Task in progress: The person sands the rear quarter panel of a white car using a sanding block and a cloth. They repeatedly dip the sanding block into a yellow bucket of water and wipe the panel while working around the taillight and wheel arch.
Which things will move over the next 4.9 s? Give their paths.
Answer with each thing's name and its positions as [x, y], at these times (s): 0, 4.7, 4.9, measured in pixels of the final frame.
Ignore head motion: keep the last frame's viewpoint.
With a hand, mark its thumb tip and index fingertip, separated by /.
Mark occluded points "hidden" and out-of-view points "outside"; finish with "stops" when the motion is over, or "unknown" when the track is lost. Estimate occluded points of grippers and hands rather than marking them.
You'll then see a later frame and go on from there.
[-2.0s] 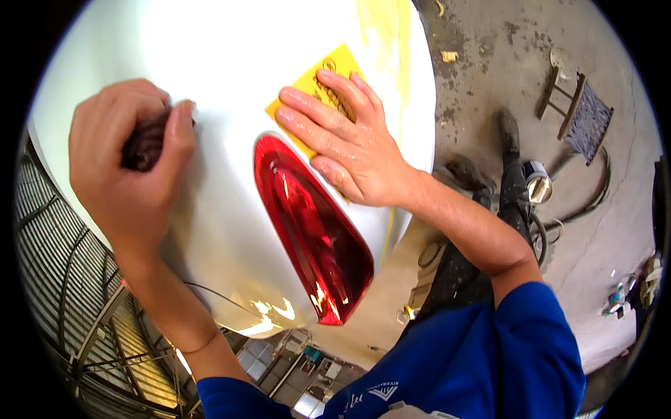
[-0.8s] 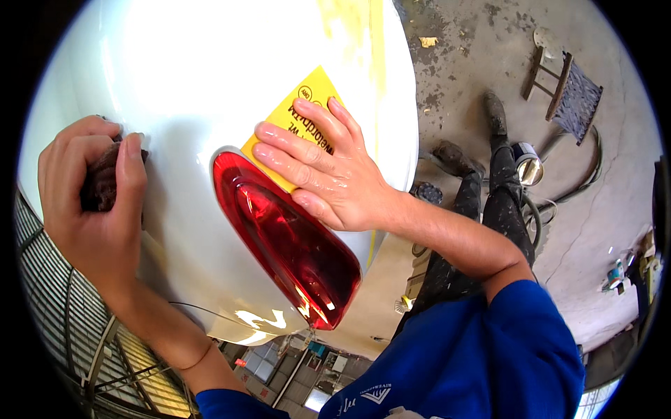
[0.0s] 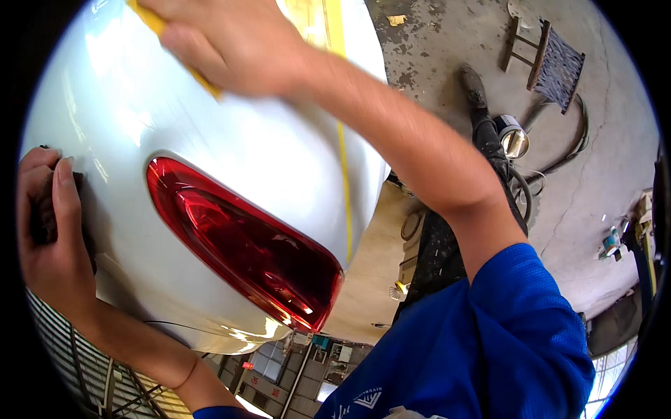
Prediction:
yellow sandpaper sheet: [180, 44] [226, 130] [274, 163]
dark brown cloth: [44, 209] [40, 177] [48, 175]
left hand: [61, 171]/[56, 167] [61, 169]/[52, 133] [73, 153]/[59, 124]
right hand: [178, 62]/[150, 29] [218, 172]/[194, 108] [269, 202]/[247, 151]

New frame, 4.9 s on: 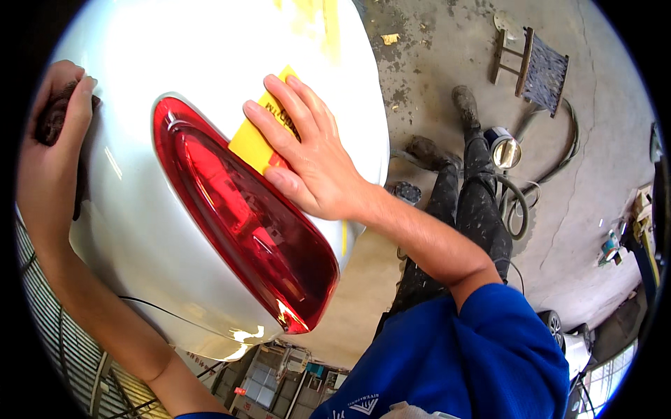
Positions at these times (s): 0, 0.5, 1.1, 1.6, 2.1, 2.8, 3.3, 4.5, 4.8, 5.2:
yellow sandpaper sheet: [273, 128] [236, 102] [142, 45] [200, 44] [198, 15] outside outside hidden hidden hidden
dark brown cloth: [55, 117] [49, 128] [59, 133] [58, 131] [57, 129] [56, 123] hidden hidden hidden hidden
left hand: [84, 101]/[76, 74] [75, 118]/[66, 95] [83, 107]/[74, 98] [78, 112]/[63, 104] [76, 107]/[66, 101] [80, 102]/[60, 101] [75, 105]/[55, 104] unknown
right hand: [264, 170]/[248, 112] [231, 145]/[209, 82] [172, 90]/[154, 40] [186, 89]/[169, 40] [182, 54]/[177, 4] unknown

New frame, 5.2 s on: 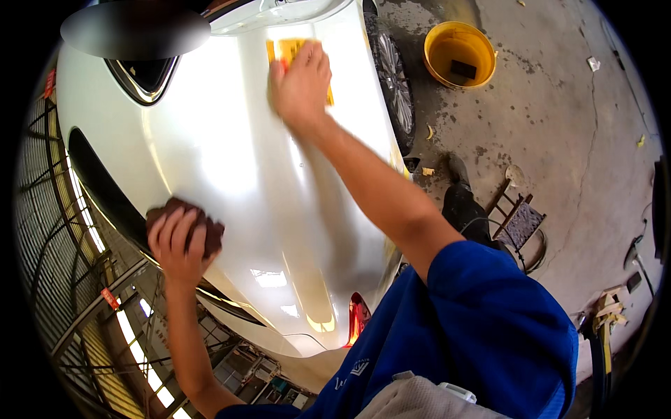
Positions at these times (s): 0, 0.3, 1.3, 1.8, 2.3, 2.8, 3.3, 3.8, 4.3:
yellow sandpaper sheet: [294, 61] [297, 28] [323, 223] [331, 232] [348, 243] [352, 263] [331, 166] hidden hidden
dark brown cloth: [186, 227] [188, 247] [206, 247] [198, 239] [192, 231] [201, 241] [206, 247] [195, 244] [193, 240]
left hand: [217, 236]/[200, 225] [221, 260]/[198, 245] [212, 244]/[204, 242] unknown
right hand: [276, 63]/[312, 42] [282, 28]/[314, 14] [312, 237]/[338, 206] [326, 247]/[337, 216] [342, 255]/[354, 229] [344, 275]/[355, 248] [325, 181]/[340, 144] [299, 50]/[317, 26] [276, 71]/[296, 42]

